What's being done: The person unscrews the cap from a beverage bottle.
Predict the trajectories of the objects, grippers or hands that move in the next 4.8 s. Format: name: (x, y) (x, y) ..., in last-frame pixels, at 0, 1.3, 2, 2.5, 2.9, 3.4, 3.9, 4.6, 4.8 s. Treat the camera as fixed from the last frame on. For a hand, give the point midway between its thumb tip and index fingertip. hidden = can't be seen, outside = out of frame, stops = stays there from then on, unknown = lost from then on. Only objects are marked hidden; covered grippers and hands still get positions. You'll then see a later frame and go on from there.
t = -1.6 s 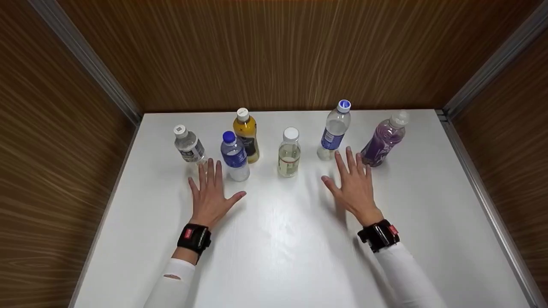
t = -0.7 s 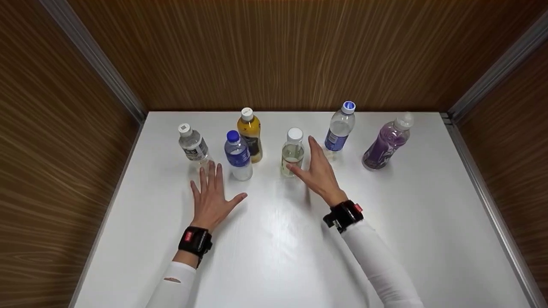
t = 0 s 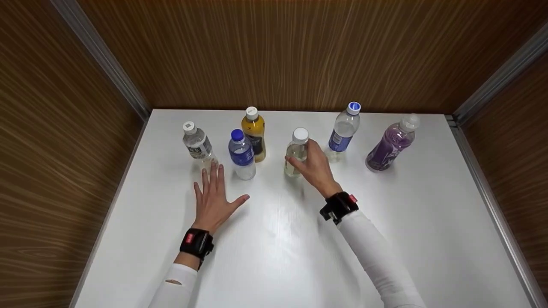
clear bottle with pale green label: (296, 156) (314, 161) (311, 164) (308, 165) (302, 169) (299, 177) (298, 183) stops
white bottle cap: (301, 134) (343, 142) (339, 146) (336, 147) (328, 153) (332, 162) (330, 170) (326, 173) (326, 174)
left hand: (239, 179) (290, 176) (305, 168) (305, 170) (298, 174) (294, 179) (296, 182) (302, 184) (302, 186)
right hand: (299, 146) (325, 151) (320, 155) (317, 157) (339, 148) (336, 150) (328, 165) stops

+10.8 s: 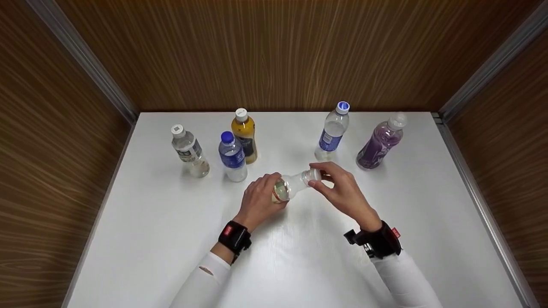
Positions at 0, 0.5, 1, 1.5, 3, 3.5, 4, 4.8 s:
clear bottle with pale green label: (285, 187) (282, 183) (279, 182) (278, 182) (287, 179) (287, 180) (292, 167) (295, 143)
white bottle cap: (316, 175) (325, 176) (333, 186) (333, 197) hidden hidden hidden hidden
left hand: (288, 187) (285, 185) (284, 183) (284, 182) (293, 180) (292, 180) (278, 181) (268, 181)
right hand: (314, 173) (326, 175) (333, 186) (336, 195) (302, 167) (298, 170) (311, 150) (304, 124)

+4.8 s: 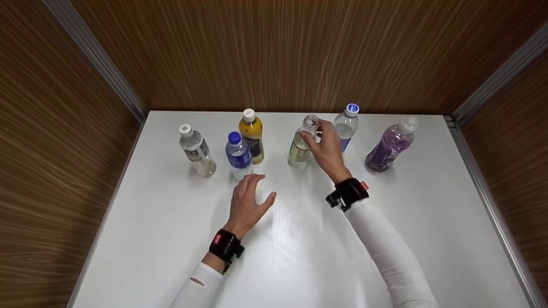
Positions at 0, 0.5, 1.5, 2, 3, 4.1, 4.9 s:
tall clear bottle with blue label: (343, 132) (343, 132) (343, 132) (343, 132) (340, 137) (344, 163) (314, 176)
blue and white bottle cap: (352, 110) (352, 110) (352, 110) (352, 110) (353, 110) (385, 140) (350, 153)
left hand: (275, 183) (275, 183) (282, 184) (281, 186) (279, 187) (288, 183) (304, 180)
right hand: (312, 126) (305, 128) (356, 131) (363, 120) (350, 122) (366, 151) (335, 163)

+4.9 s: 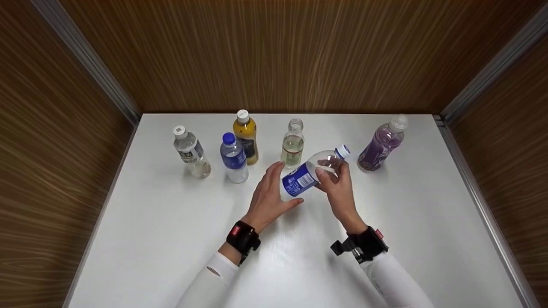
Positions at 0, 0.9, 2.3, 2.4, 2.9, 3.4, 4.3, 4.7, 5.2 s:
tall clear bottle with blue label: (308, 175) (297, 179) (284, 190) (284, 190) (285, 193) (285, 197) (281, 193) stops
blue and white bottle cap: (342, 151) (331, 157) (316, 172) (316, 172) (317, 175) (313, 179) stops
left hand: (298, 179) (292, 185) (297, 181) (298, 181) (300, 188) (301, 195) (295, 187) stops
right hand: (328, 162) (347, 149) (316, 167) (316, 167) (316, 172) (313, 177) stops

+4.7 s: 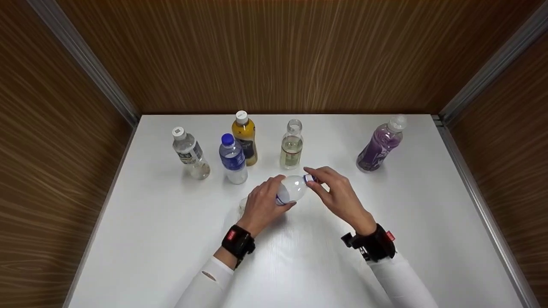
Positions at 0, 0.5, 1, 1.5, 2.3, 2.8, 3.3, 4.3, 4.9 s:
right hand: (310, 175) (312, 178) (316, 166) (313, 171) (313, 173) (318, 169) (314, 175) (318, 165) (315, 172)

